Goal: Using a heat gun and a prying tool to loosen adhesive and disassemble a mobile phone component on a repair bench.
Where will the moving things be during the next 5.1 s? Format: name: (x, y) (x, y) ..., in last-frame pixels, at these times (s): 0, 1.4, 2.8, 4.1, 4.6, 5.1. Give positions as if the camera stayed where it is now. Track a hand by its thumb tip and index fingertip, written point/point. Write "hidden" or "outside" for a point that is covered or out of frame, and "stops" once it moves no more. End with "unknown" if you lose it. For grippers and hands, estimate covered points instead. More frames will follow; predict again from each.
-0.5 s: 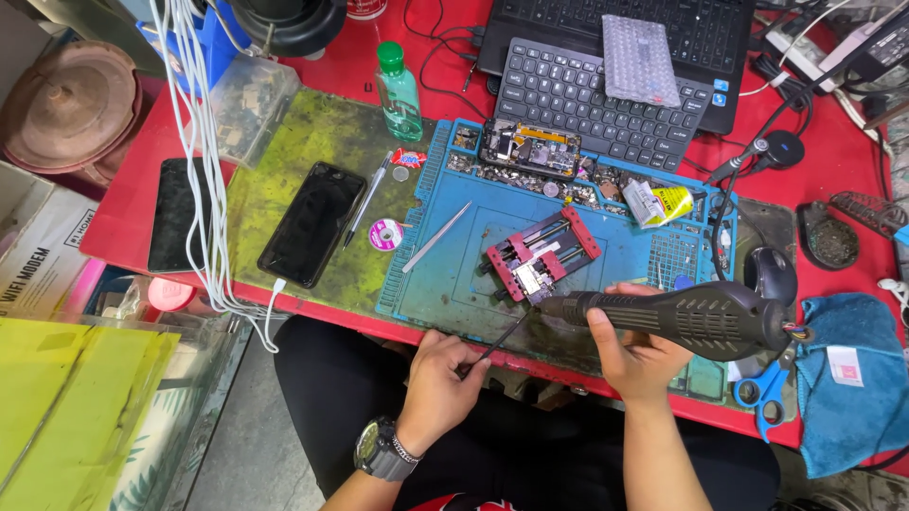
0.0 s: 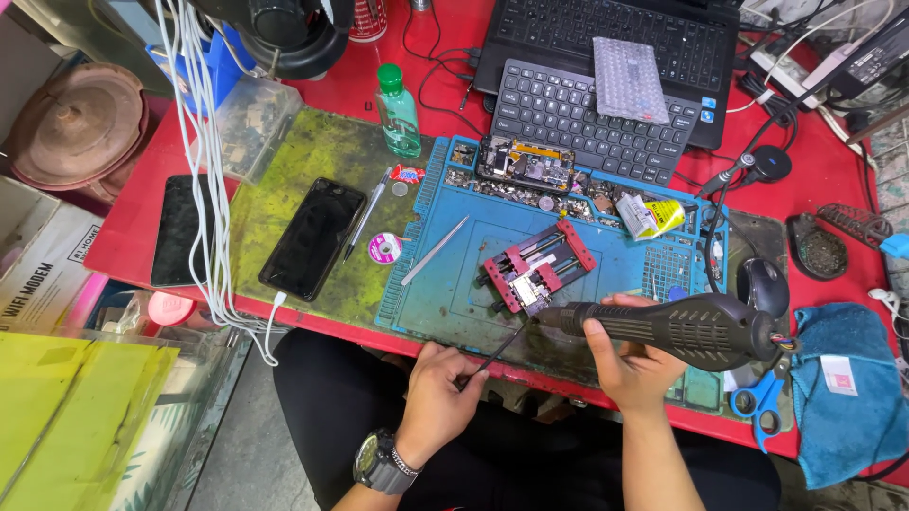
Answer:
black heat gun: (668, 328) (672, 331) (675, 333) (704, 338) (707, 343) (698, 342)
right hand: (593, 325)/(619, 310) (596, 325)/(620, 310) (598, 325)/(622, 312) (620, 324)/(645, 314) stops

